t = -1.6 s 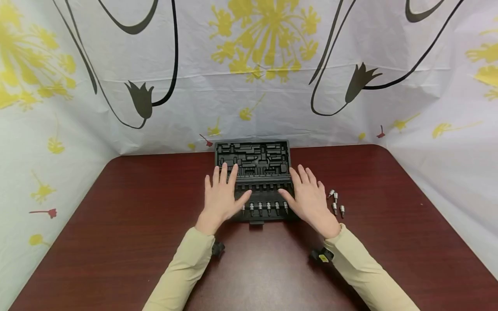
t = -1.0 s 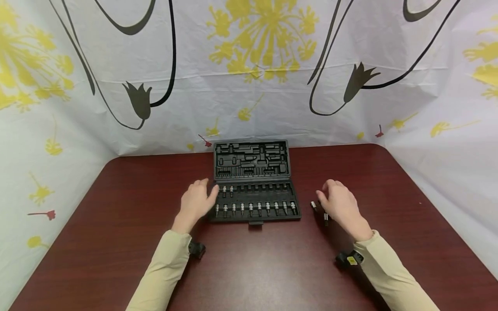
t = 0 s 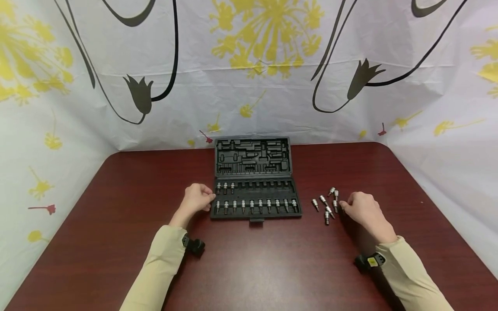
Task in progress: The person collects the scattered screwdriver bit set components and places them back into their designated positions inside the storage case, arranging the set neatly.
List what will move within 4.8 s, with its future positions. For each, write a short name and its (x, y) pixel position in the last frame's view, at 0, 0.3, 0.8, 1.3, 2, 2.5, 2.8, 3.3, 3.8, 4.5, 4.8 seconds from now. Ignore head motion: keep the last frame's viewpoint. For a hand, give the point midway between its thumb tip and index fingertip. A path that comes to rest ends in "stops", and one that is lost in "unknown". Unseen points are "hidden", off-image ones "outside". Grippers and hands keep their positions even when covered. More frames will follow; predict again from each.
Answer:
right hand: (351, 207) (351, 208) (348, 208) (343, 198) (327, 192) (316, 188) (307, 185) (297, 183) (287, 181) (270, 179) (262, 179)

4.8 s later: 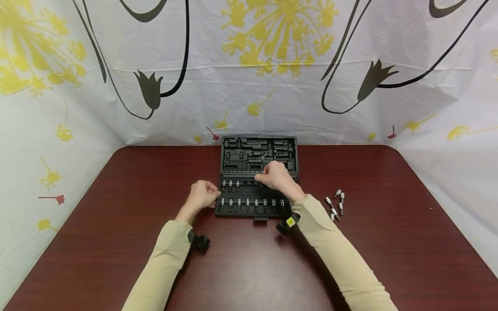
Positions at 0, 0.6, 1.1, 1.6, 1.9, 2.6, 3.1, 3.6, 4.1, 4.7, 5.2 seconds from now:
right hand: (267, 178) (251, 179) (247, 181) (247, 183) (251, 182) (252, 184) (255, 179) (265, 176) (275, 178) (284, 182) (295, 185)

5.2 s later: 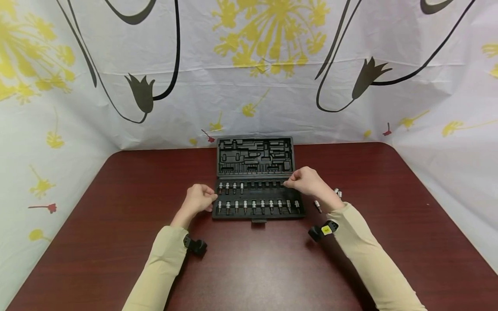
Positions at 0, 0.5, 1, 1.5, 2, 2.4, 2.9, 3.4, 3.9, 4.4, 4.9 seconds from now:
silver socket screwdriver bit: (317, 206) (317, 206) (317, 206) (317, 206) (316, 206) (313, 204) (302, 196) (294, 191) (289, 189) (282, 186) (273, 185)
right hand: (292, 185) (303, 189) (316, 195) (323, 204) (324, 207) (322, 206) (312, 194) (304, 191) (299, 188) (291, 185) (283, 183)

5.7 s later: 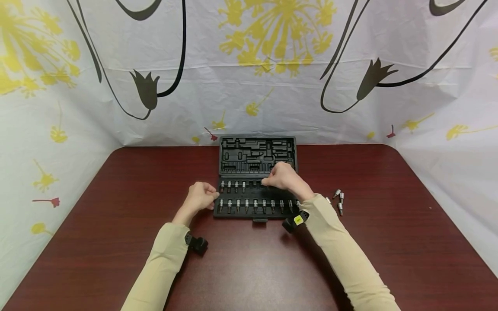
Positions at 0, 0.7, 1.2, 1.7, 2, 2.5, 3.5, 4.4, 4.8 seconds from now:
silver socket screwdriver bit: (264, 183) (254, 183) stops
right hand: (273, 182) (262, 180) (257, 181) (255, 184) (257, 186) (257, 186) (271, 179) (282, 182) (287, 184)

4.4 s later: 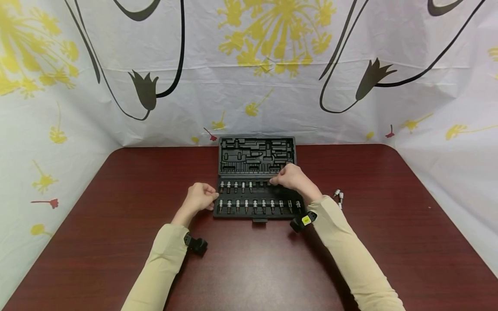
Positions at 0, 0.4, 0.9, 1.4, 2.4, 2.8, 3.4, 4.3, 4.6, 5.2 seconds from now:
silver socket screwdriver bit: (327, 201) (327, 201) (327, 201) (327, 201) (327, 201) (327, 201) (327, 201) (321, 194) (316, 190) (305, 187)
right hand: (282, 182) (287, 184) (293, 188) (301, 191) (323, 197) (332, 199) (336, 205) (328, 198) (323, 194) (312, 190)

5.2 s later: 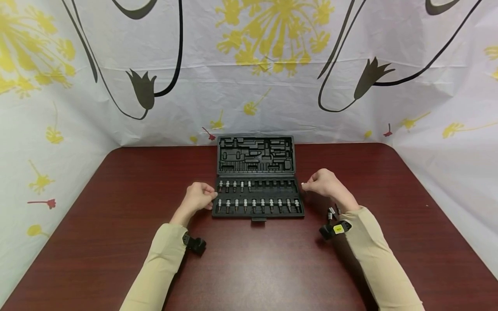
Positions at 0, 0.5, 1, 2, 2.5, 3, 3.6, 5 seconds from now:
silver socket screwdriver bit: (303, 186) (295, 184) (285, 181) (268, 180) (260, 181) (256, 183) stops
right hand: (311, 189) (302, 187) (293, 184) (278, 181) (269, 181) (264, 180) (264, 180) (274, 182)

